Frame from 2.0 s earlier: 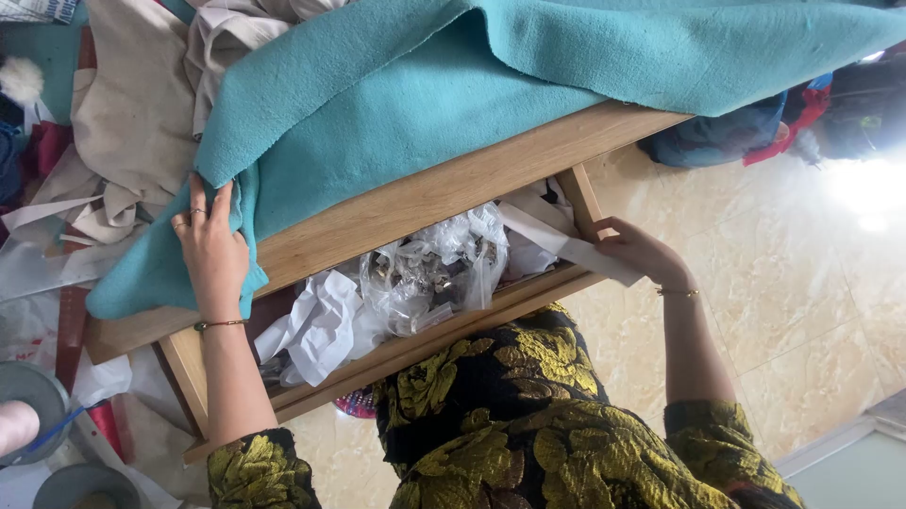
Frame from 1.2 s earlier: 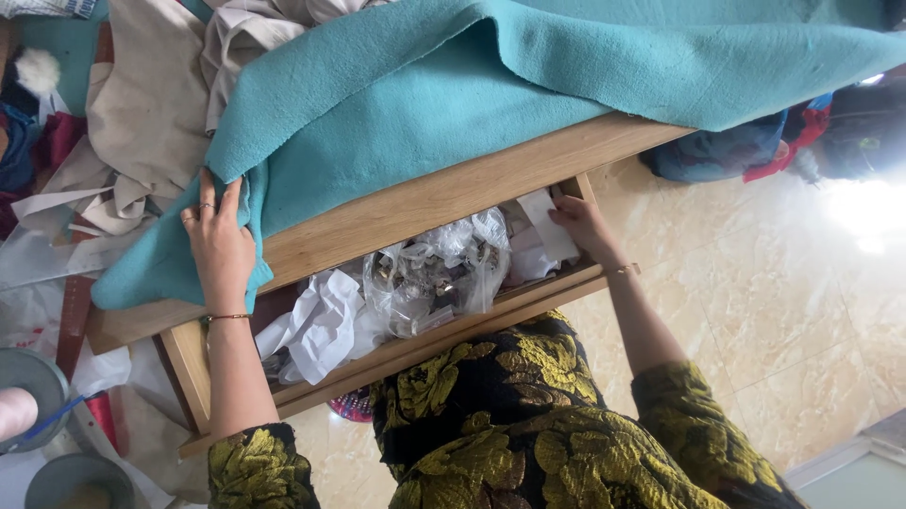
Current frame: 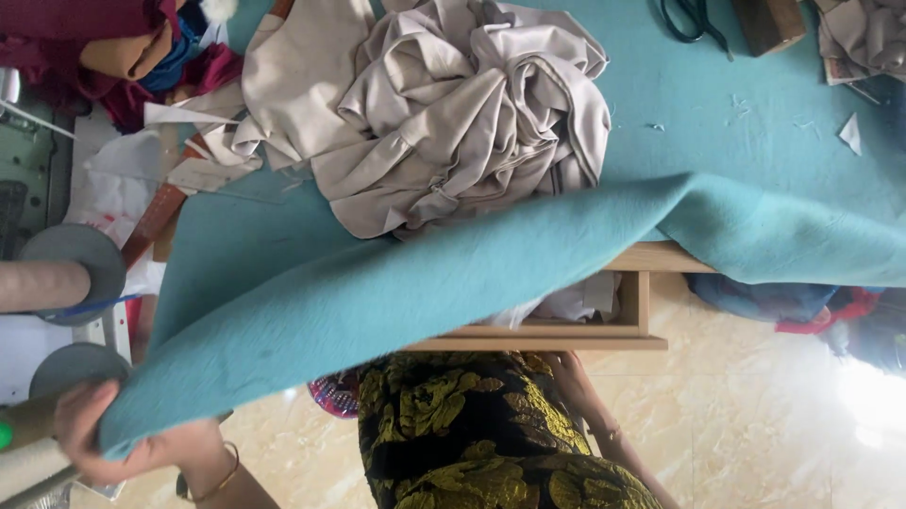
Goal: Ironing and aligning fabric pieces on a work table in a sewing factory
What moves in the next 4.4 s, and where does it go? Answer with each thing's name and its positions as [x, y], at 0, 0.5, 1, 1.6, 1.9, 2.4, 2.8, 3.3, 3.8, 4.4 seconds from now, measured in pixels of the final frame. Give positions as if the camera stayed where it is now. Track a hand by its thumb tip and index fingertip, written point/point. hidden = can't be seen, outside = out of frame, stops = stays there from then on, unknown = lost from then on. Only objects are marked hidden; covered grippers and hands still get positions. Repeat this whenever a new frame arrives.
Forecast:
teal table cover: [495, 233] [520, 281] [774, 77] stops
small white fabric scrap: hidden [685, 192] [685, 192] [685, 192] [687, 195] [830, 189] outside stops
beige ruffled fabric piece: [375, 170] [375, 170] [375, 170] [379, 166] [479, 130] [793, 156] [748, 165] [758, 159] [854, 138] [761, 118]
left hand: [120, 429]/[109, 392] [98, 458]/[124, 426] [301, 323]/[282, 296] [328, 184]/[319, 182] [414, 156]/[408, 167] [904, 201]/[885, 194] [720, 217]/[729, 191] [709, 252]/[711, 191] [658, 103]/[650, 109] [809, 44]/[862, 1]
right hand: [592, 345]/[595, 337] [654, 355]/[649, 354] [650, 371]/[634, 377] [703, 272]/[711, 265] [694, 198]/[707, 193] [852, 191]/[850, 186] [839, 216]/[867, 195] [739, 233]/[740, 227] outside/[891, 238] [867, 212]/[865, 212]

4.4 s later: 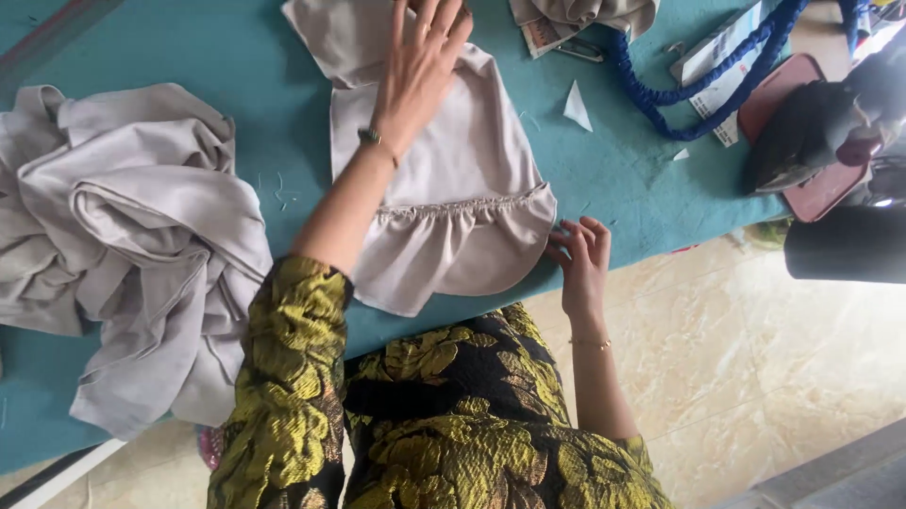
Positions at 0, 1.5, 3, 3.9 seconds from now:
beige ruffled fabric piece: [432, 163] [430, 129] [432, 159] [434, 157]
left hand: [448, 65]/[467, 9] [423, 277]/[417, 238] [447, 307]/[438, 300] [513, 252]/[514, 231]
right hand: [576, 231]/[580, 225] [489, 261]/[478, 244] [474, 306]/[480, 301] [507, 277]/[511, 257]

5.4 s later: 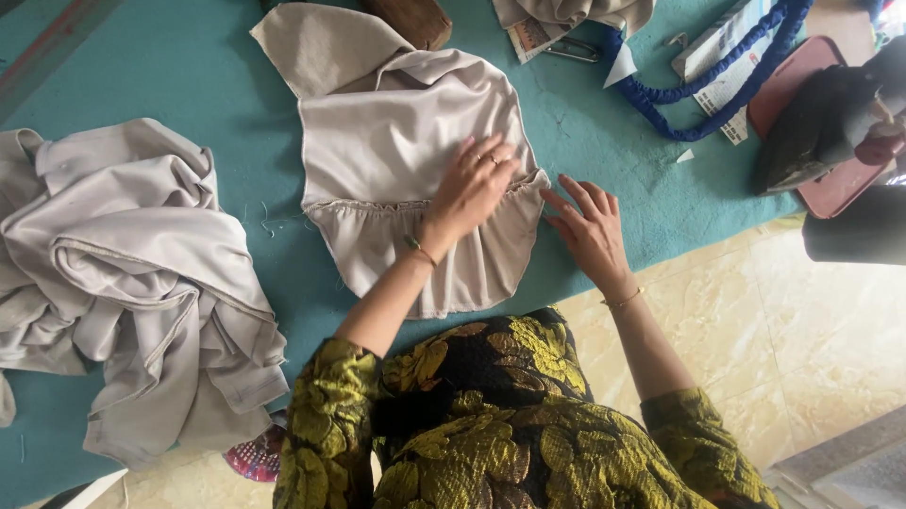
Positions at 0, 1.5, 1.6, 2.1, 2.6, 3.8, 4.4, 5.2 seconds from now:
left hand: [513, 176]/[519, 166] [528, 175]/[535, 150] [527, 183]/[530, 155] [494, 237]/[489, 199] [480, 236]/[476, 226] [352, 250]/[326, 232] [356, 268]/[305, 251] [437, 252]/[418, 219]
right hand: [551, 214]/[544, 193] [488, 289]/[489, 264] [503, 276]/[506, 249] [512, 238]/[519, 195] [465, 233]/[456, 192] [327, 188]/[313, 192] [378, 155]/[350, 134] [440, 208]/[424, 179]

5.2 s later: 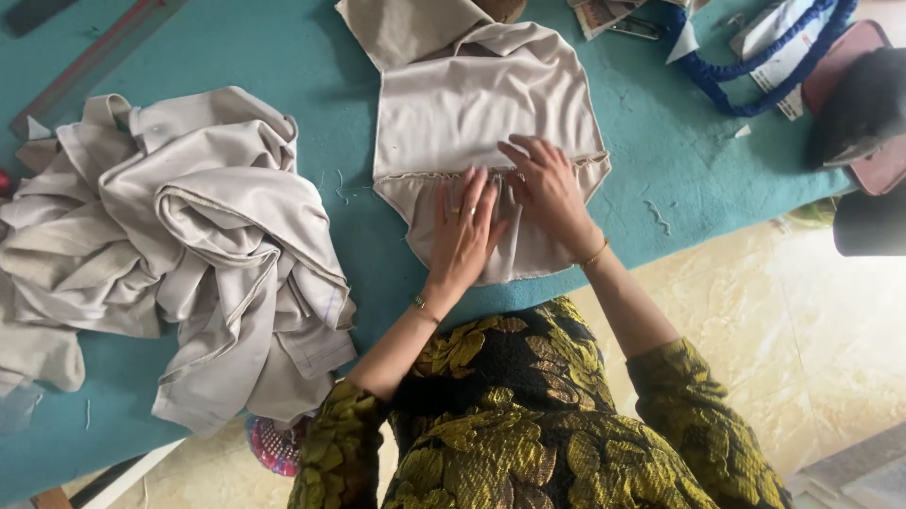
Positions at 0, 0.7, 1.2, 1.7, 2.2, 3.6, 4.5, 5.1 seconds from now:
beige ruffled fabric piece: [484, 141] [487, 143] [491, 134] [501, 129] [500, 129] [509, 127] [492, 143] [494, 147]
steam iron with red handle: [864, 110] [864, 110] [864, 110] [864, 110] [864, 110] [862, 112] [676, 176] [659, 170]
left hand: [507, 219]/[493, 183] [556, 191]/[542, 157] [607, 192]/[593, 157] [613, 194]/[599, 160] [610, 185]/[616, 149] [635, 192]/[618, 152] [616, 190]/[600, 175] [581, 193]/[558, 166]
right hand: [511, 175]/[499, 144] [586, 188]/[602, 149] [593, 204]/[602, 163] [621, 188]/[624, 152] [615, 198]/[614, 170] outside [701, 160]/[722, 121] [675, 160]/[694, 120]

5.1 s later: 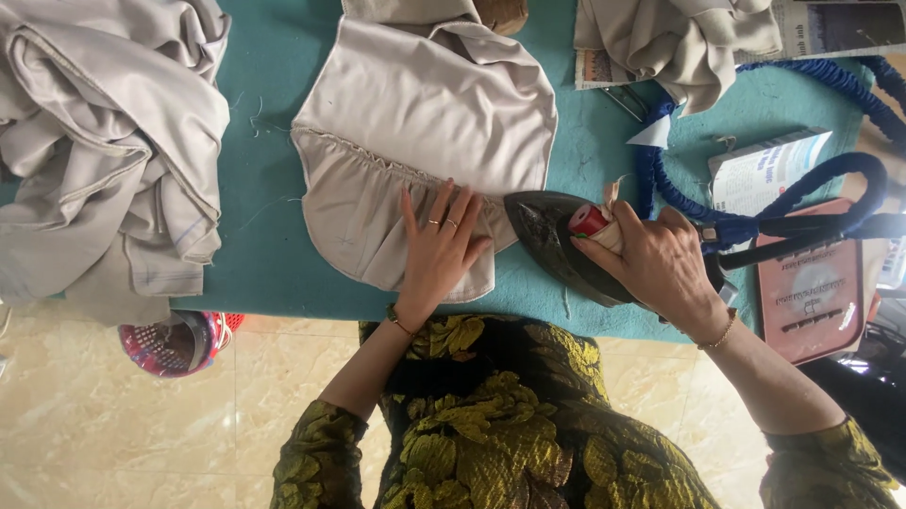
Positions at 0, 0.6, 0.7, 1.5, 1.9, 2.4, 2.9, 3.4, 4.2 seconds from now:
steam iron with red handle: [595, 247] [584, 221] [585, 223] [580, 225] [581, 225] [586, 235] [585, 238] [570, 172] [553, 195]
left hand: [492, 235]/[478, 199] [496, 300]/[481, 260] [488, 292]/[472, 258] [468, 315]/[449, 280] [490, 310]/[470, 274] [502, 250]/[490, 206] [494, 243]/[481, 206] [492, 241]/[482, 210] [469, 205]/[453, 171]
right hand: [576, 247]/[614, 218] [565, 228]/[605, 200] [566, 230]/[605, 202] [569, 236]/[602, 202] [568, 239]/[603, 201] [570, 259]/[598, 213] [580, 261]/[611, 223] [562, 187]/[599, 143] [547, 217]/[576, 175]

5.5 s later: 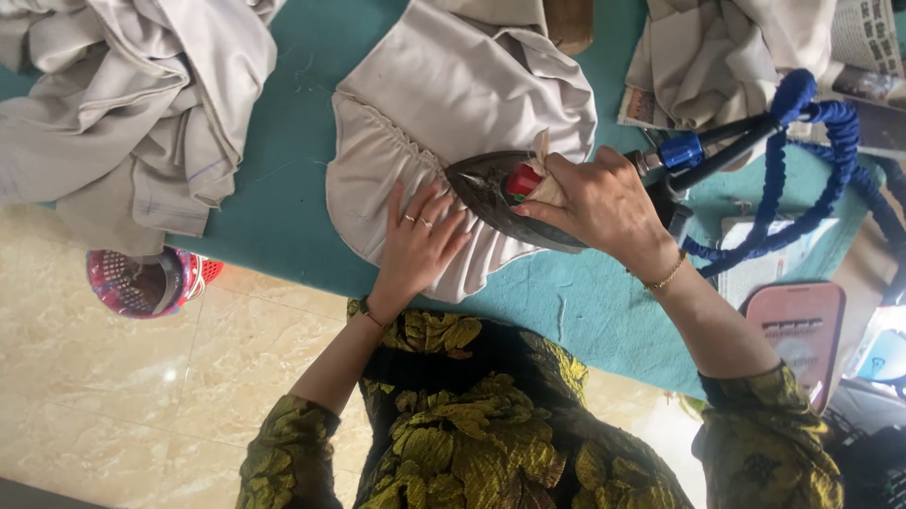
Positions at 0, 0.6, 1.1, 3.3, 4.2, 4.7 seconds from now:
pile of beige fabric: [142, 102] [142, 102] [142, 102] [116, 36] [138, 2] outside
steam iron with red handle: [535, 195] [535, 201] [532, 198] [529, 222] stops
long beige fabric piece: hidden hidden hidden hidden [426, 146] outside
left hand: [473, 236]/[466, 210] [481, 290]/[474, 266] [444, 285]/[414, 279] [298, 187]/[264, 149] [145, 102]/outside [101, 73]/[69, 28]

